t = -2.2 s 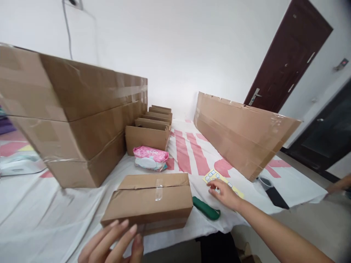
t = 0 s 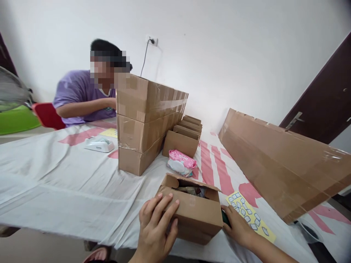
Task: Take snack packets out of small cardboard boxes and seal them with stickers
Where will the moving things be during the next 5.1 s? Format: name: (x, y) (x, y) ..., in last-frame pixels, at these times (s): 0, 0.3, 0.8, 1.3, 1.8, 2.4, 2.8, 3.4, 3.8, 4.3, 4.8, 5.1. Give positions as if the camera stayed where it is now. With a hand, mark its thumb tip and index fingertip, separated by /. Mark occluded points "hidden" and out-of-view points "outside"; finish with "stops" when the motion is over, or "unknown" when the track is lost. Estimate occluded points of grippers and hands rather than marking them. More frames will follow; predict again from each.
small cardboard box: (191, 208) (192, 209) (188, 210) (188, 211) (187, 211) (187, 211) (187, 211) (189, 217) (192, 219) (195, 215) (193, 217) (191, 215)
green utility knife: (225, 218) (233, 229) stops
white and brown snack packet: (191, 191) (191, 191) (191, 191) (191, 191) (191, 191) (191, 191) (191, 191) (191, 191) (191, 191) (190, 217) (187, 220) (189, 220)
left hand: (170, 216)/(178, 202) (170, 214)/(175, 200) (169, 215)/(174, 202) (168, 217)/(173, 204) (168, 217)/(173, 204) (169, 216)/(174, 204) (169, 216)/(173, 204) (167, 220)/(162, 203) (162, 226)/(160, 227) (165, 228)/(164, 215) (163, 245)/(163, 187) (154, 248)/(157, 183)
right hand: (223, 220)/(219, 209) (228, 194)/(224, 188) (194, 201)/(193, 201) (195, 205)/(194, 204) (195, 201)/(195, 201) (195, 202)/(195, 202) (195, 203)/(194, 204) (206, 237)/(198, 237) (215, 211)/(211, 204) (203, 225)/(203, 211) (207, 213)/(205, 220) (211, 213)/(210, 223)

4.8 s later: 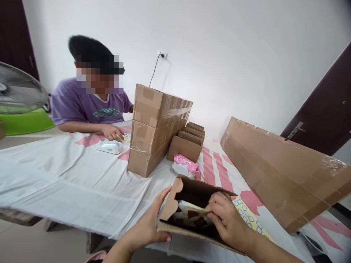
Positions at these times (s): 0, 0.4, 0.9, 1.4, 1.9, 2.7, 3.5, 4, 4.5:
small cardboard box: (197, 216) (196, 213) (185, 194) (180, 184) (187, 163) stops
white and brown snack packet: (193, 216) (196, 214) (232, 170) (196, 223) (188, 218) (185, 162) (165, 191) (169, 188) (173, 183)
left hand: (171, 239)/(170, 187) (164, 239)/(165, 183) (165, 211)/(158, 179) (158, 202)/(153, 198) (183, 224)/(179, 204) (187, 167)/(180, 157) (161, 190)/(153, 179) (168, 191)/(156, 170) (175, 187)/(160, 168)
right hand: (211, 211)/(209, 219) (215, 210)/(214, 220) (256, 179)/(248, 174) (213, 214)/(208, 217) (198, 239)/(203, 215) (203, 171)/(202, 164) (182, 206)/(185, 193) (180, 206)/(187, 189) (179, 205)/(191, 188)

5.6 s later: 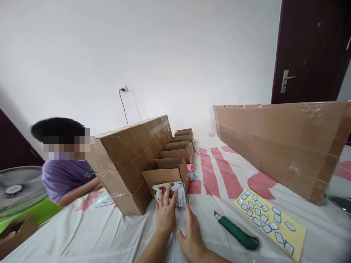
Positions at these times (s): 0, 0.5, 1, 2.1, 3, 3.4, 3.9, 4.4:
yellow sticker sheet: (270, 221) (270, 221) (270, 221) (267, 217) (251, 203) (228, 211) (184, 226) (184, 226)
left hand: (170, 205)/(176, 191) (175, 200)/(176, 186) (175, 234)/(174, 224) (178, 235)/(178, 225) (181, 244)/(183, 235) (182, 245)/(184, 235) (184, 248)/(184, 234) (181, 239)/(179, 220)
right hand: (183, 233)/(186, 206) (182, 233)/(183, 208) (182, 234)/(181, 215) (296, 221)/(289, 211) (271, 200)/(270, 196) (176, 194)/(170, 183) (164, 175)/(162, 167) (165, 178)/(160, 169)

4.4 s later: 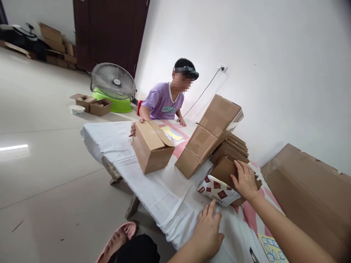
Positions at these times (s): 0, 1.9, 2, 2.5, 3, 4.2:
small taped cardboard box: (152, 145) (232, 226) (233, 226) (229, 228) (225, 227) (223, 227)
blue-bordered white sticker: hidden (217, 206) (217, 206) (210, 206) (205, 206) (200, 206)
left hand: (222, 238)/(222, 218) outside outside (213, 212)/(210, 197) (209, 211)/(204, 201) (201, 205)/(199, 205)
right hand: (233, 174)/(234, 163) outside/(263, 233) outside/(263, 234) outside/(258, 233) outside/(256, 230) outside/(254, 230)

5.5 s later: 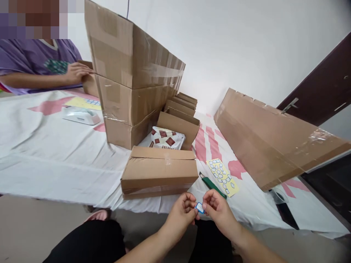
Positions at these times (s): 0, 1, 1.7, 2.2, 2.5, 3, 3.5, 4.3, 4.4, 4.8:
blue-bordered white sticker: (200, 208) (195, 208) (195, 207) (195, 206) (194, 203) stops
left hand: (200, 210)/(193, 201) (198, 206)/(194, 209) (195, 209)/(194, 210) (197, 208)/(194, 208) (193, 208)/(193, 210) (192, 207)/(191, 210) (191, 205)/(188, 206) (195, 202)/(187, 206) stops
right hand: (201, 203)/(204, 201) (198, 206)/(197, 210) (198, 206)/(195, 210) (199, 206)/(196, 210) (198, 205)/(196, 209) (197, 205)/(195, 209) (199, 195)/(200, 201) (232, 185)/(230, 187) (230, 186)/(228, 188) (233, 186)/(228, 185)

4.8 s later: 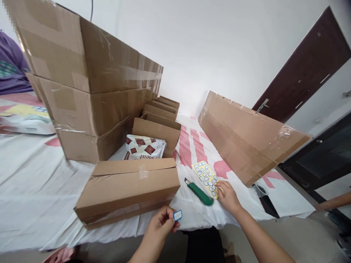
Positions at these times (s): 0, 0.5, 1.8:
left hand: (179, 216)/(171, 221) (180, 218)/(174, 223) (180, 220)/(178, 224)
right hand: (219, 188)/(214, 188) (181, 218)/(181, 212) (182, 222)/(179, 223)

